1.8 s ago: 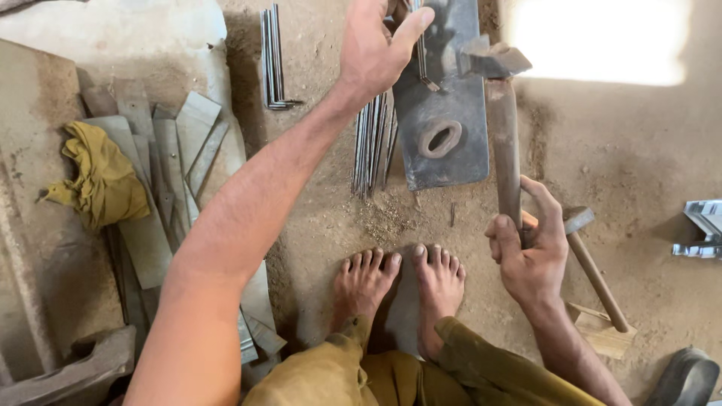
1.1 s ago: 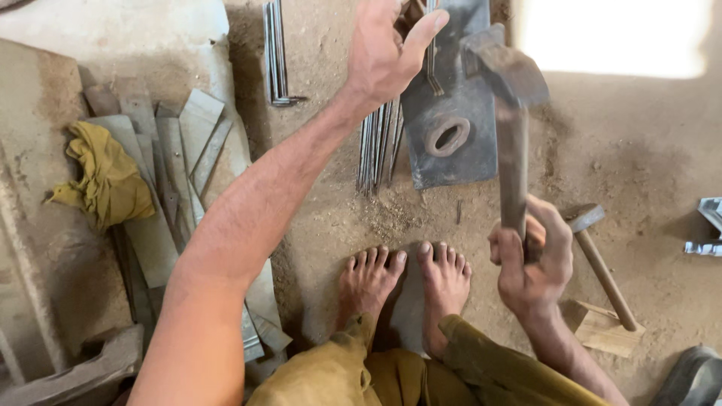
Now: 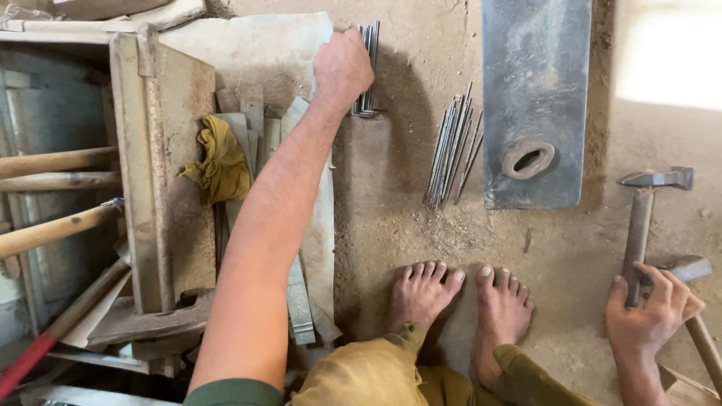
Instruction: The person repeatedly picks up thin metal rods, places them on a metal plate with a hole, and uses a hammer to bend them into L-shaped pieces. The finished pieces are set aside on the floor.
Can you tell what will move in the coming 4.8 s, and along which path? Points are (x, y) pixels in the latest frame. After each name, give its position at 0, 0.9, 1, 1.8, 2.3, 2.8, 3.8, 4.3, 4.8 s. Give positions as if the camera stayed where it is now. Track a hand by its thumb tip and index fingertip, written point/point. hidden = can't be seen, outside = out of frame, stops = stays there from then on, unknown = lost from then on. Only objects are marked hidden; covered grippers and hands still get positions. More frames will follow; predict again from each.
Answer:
cross-peen hammer with wooden handle: (639, 231) (640, 236) (640, 235) (636, 232) (666, 248) (635, 221) (653, 240) (571, 223) (647, 285)
small bunch of thin metal rods: hidden hidden (438, 152) (514, 102) (504, 155) (526, 120) (501, 106) (510, 109) (507, 111)
left hand: (359, 54)/(353, 44) (435, 155)/(433, 143) (436, 153)/(436, 145) (533, 95)/(545, 80) (530, 170)/(532, 153) (542, 109)/(540, 99) (508, 91)/(501, 79) (516, 101)/(511, 90) (512, 101)/(506, 92)
right hand: (624, 291)/(639, 282) (619, 282)/(639, 275) (619, 281)/(639, 275) (609, 254)/(630, 249) (500, 224)/(488, 228) (611, 232)/(647, 217) (614, 282)/(628, 290) (567, 272)/(565, 283) (589, 287)/(581, 293)

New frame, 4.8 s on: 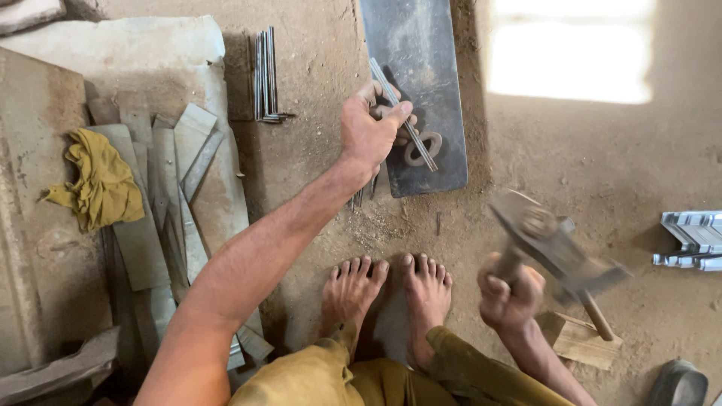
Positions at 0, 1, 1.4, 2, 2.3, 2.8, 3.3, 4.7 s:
cross-peen hammer with wooden handle: (525, 250) (572, 307) (470, 204) (512, 261) (573, 320) (511, 215) (513, 265) (479, 163)
small bunch of thin metal rods: (404, 115) (403, 115) (401, 114) (404, 118) (405, 121) (409, 123) (413, 127) (409, 59)
left hand: (407, 105)/(401, 97) (407, 106)/(399, 102) (409, 108)/(401, 106) (412, 112)/(402, 114) (413, 116)/(401, 118) (418, 118)/(406, 125) (422, 123)/(412, 128) (415, 51)/(399, 55)
right hand: (488, 262)/(485, 269) (502, 272)/(499, 278) (502, 245)/(497, 255) (488, 257)/(499, 260) (501, 265)/(503, 268) (512, 259)/(505, 260) (479, 254)/(491, 257) (481, 227)/(503, 192)

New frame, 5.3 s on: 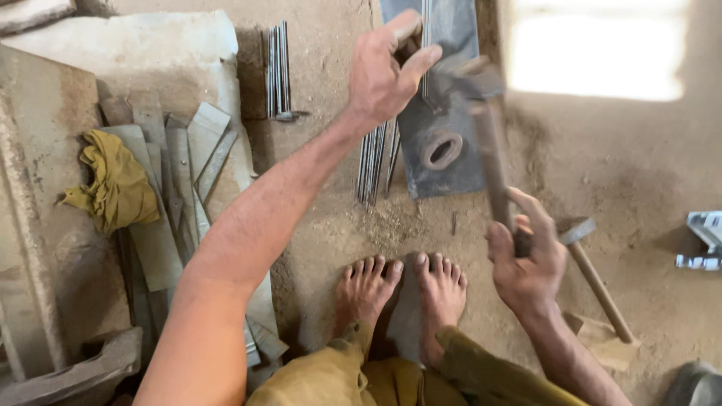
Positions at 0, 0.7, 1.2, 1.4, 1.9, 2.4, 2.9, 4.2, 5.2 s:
cross-peen hammer with wooden handle: (493, 158) (494, 172) (536, 199) (537, 197) (539, 201) (540, 202) (539, 203) (541, 200) (544, 212)
small bunch of thin metal rods: (428, 54) (436, 63) (289, 81) (282, 73) hidden hidden hidden hidden hidden
small bunch of thin metal rods: hidden hidden hidden hidden hidden (358, 150) (347, 142) (438, 83) (422, 101)
left hand: (433, 45)/(414, 51) (442, 61)/(429, 66) (293, 85)/(285, 71) (275, 71)/(269, 59) (364, 137)/(359, 122) (365, 141)/(360, 131) (353, 137)/(341, 123) (444, 90)/(447, 85) (434, 123)/(438, 108)
right hand: (492, 224)/(516, 191) (493, 227)/(517, 199) (528, 256)/(535, 248) (526, 255)/(535, 247) (522, 255)/(532, 245) (521, 254)/(533, 246) (522, 253)/(531, 244) (526, 247)/(533, 241) (461, 197)/(457, 177)

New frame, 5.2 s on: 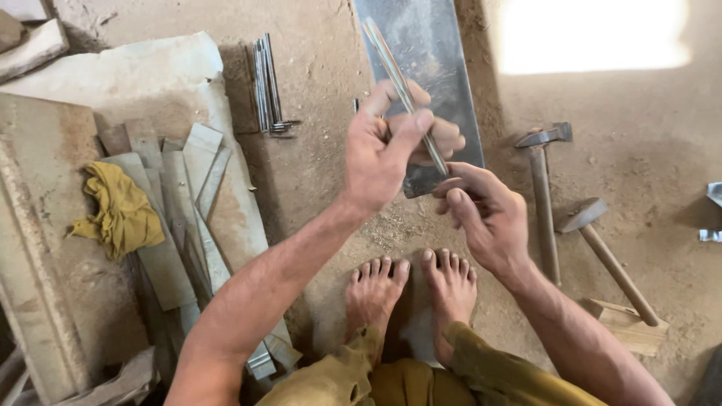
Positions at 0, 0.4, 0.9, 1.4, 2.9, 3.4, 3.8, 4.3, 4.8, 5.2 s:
cross-peen hammer with wooden handle: (544, 197) (544, 197) (543, 196) (531, 219) (617, 328) (513, 185) (574, 251) (485, 208) (586, 263) (583, 338)
small bunch of thin metal rods: (406, 98) (410, 123) (414, 110) (418, 106) (421, 106) (420, 106) (420, 106) (420, 107) (422, 112) (424, 114)
left hand: (419, 119)/(422, 103) (420, 132)/(417, 124) (418, 98)/(415, 94) (420, 94)/(418, 93) (427, 94)/(421, 94) (427, 95)/(420, 96) (426, 95)/(420, 99) (427, 99)/(419, 106) (433, 104)/(422, 111) (431, 106)/(419, 115)
right hand: (456, 191)/(450, 171) (438, 181)/(431, 186) (531, 227)/(553, 205) (510, 260)/(515, 259) (559, 321)/(540, 291) (513, 250)/(510, 263) (522, 264)/(510, 260) (499, 252)/(513, 263) (528, 268)/(516, 270) (505, 283)/(509, 277)

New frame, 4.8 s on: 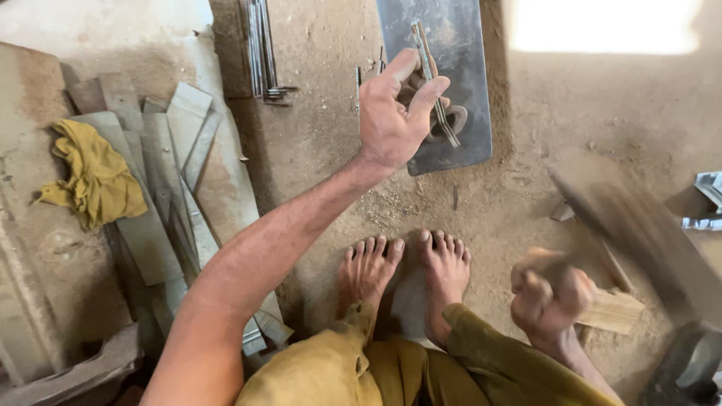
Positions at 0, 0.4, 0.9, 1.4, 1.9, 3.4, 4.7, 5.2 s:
cross-peen hammer with wooden handle: (587, 248) (581, 321) (502, 180) (568, 293) (523, 178) (496, 120) (527, 144) (529, 145)
small bunch of thin metal rods: (432, 86) (435, 87) (437, 88) (439, 91) (441, 93) outside (276, 50) (260, 47)
left hand: (444, 76)/(432, 84) (442, 78)/(428, 88) (448, 83)/(434, 90) (451, 86)/(438, 93) (454, 87)/(439, 91) outside (285, 55)/(274, 44) (329, 75)/(320, 74)
right hand: (527, 252)/(513, 254) (506, 266)/(507, 260) (500, 240)/(503, 246) (510, 235)/(504, 246) (505, 233)/(502, 245) (493, 194)/(524, 159) (516, 183)/(533, 174) (517, 183)/(536, 173)

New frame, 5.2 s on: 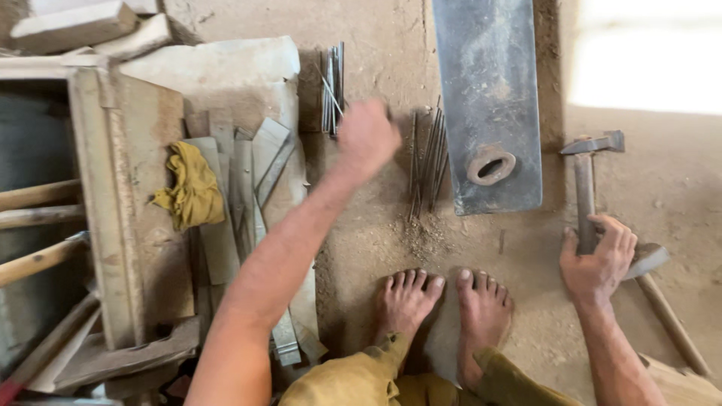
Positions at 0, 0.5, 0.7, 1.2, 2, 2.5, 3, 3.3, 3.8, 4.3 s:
cross-peen hammer with wooden handle: (585, 197) (585, 217) stops
large bundle of straight metal rods: (429, 158) (444, 166) (435, 168) (385, 169) (419, 217) (411, 218) (413, 219) (416, 219) (409, 216) (390, 212)
left hand: (390, 118)/(383, 116) (433, 136)/(432, 144) (425, 137)/(420, 146) (399, 175)/(408, 166) (434, 223)/(438, 221) (418, 221)/(423, 207) (418, 224)/(423, 219) (415, 222)/(424, 218) (411, 220)/(410, 209) (399, 210)/(404, 202)
right hand: (572, 235)/(593, 226) (446, 234)/(455, 223) (440, 224)/(449, 208) (430, 224)/(431, 208) (426, 207)/(421, 206) (428, 205)/(417, 203) (419, 211)/(417, 210) (421, 206)/(417, 205) (424, 201)/(417, 200) (425, 202)/(428, 197)

